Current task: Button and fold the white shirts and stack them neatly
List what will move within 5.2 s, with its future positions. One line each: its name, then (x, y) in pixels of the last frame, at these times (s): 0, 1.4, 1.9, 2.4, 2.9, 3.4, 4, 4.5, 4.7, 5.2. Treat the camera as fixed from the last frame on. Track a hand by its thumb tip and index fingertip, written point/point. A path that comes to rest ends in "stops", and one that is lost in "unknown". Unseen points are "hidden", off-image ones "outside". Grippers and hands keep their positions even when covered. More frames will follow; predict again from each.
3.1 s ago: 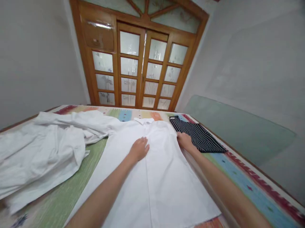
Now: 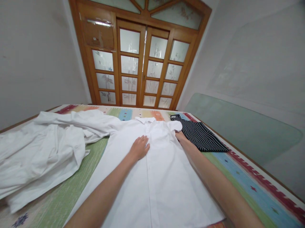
white button-up shirt: (147, 163) (148, 164) (147, 164) (148, 164) (147, 167) (148, 170) stops
left hand: (149, 144)/(149, 139) (148, 144)/(148, 140) (148, 145)/(148, 140) (146, 143)/(145, 138) (119, 139)/(117, 134) (128, 181)/(130, 163) outside/(126, 205) (76, 216)/(75, 195) (74, 212)/(73, 198) (74, 225)/(70, 219)

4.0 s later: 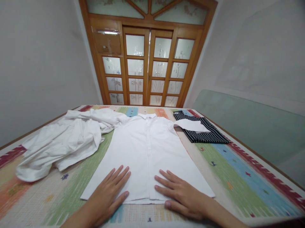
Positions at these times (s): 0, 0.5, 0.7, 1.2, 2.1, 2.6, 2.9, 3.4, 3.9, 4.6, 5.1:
left hand: (124, 195)/(131, 174) (98, 173)/(96, 165) (97, 172)/(95, 168) (97, 179)/(94, 179) (102, 166)/(100, 164) (103, 174)/(99, 167) (117, 159)/(112, 154) (157, 171)/(161, 156) (154, 170)/(159, 155) stops
right hand: (170, 206)/(156, 187) (200, 172)/(198, 165) (197, 170)/(196, 168) (195, 166)/(202, 173) (199, 173)/(201, 178) (201, 177)/(202, 173) (195, 168)/(196, 167) (172, 146)/(172, 147) (152, 117)/(149, 116) (151, 116)/(150, 116) (153, 117)/(152, 113)

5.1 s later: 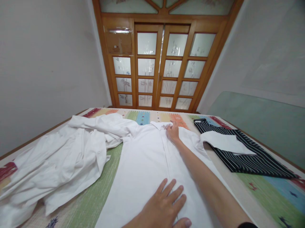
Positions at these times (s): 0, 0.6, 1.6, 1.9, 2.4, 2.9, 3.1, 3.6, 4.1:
left hand: (186, 227)/(187, 197) (185, 224)/(185, 197) (184, 223)/(190, 198) (185, 221)/(191, 199) (186, 224)/(194, 199) (182, 222)/(186, 198) (182, 222)/(185, 197) (180, 222)/(188, 199) (181, 223)/(189, 199)
right hand: (170, 127)/(168, 122) (169, 127)/(167, 127) (166, 131)/(166, 129) (178, 133)/(175, 132) (211, 140)/(211, 137) (205, 130)/(207, 131) (205, 130)/(207, 133) (218, 135)/(220, 134) unknown

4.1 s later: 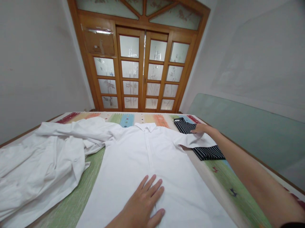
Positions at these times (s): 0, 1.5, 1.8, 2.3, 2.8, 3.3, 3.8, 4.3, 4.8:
left hand: (160, 213)/(167, 190) (160, 214)/(167, 190) (160, 214)/(167, 190) (159, 211)/(166, 189) (159, 213)/(167, 190) (140, 151)/(138, 144) (123, 129)/(121, 130) (115, 127)/(114, 128) (104, 132)/(101, 130)

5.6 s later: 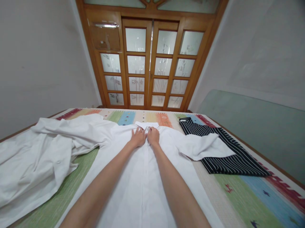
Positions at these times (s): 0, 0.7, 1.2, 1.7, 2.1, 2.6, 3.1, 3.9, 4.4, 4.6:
left hand: (146, 134)/(146, 130) (146, 128)/(147, 128) (145, 129)/(148, 129) (145, 129)/(148, 129) (148, 127)/(149, 128) (147, 128)/(148, 128) (147, 127)/(148, 127) stops

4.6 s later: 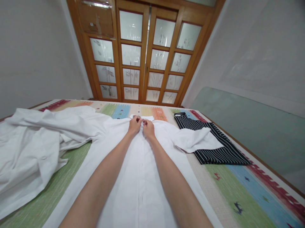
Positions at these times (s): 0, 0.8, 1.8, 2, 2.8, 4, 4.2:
left hand: (141, 120)/(141, 121) (142, 122)/(141, 121) (141, 121)/(140, 118) (141, 121)/(141, 118) (141, 121)/(142, 120) (137, 126)/(138, 125) (138, 132)/(136, 126)

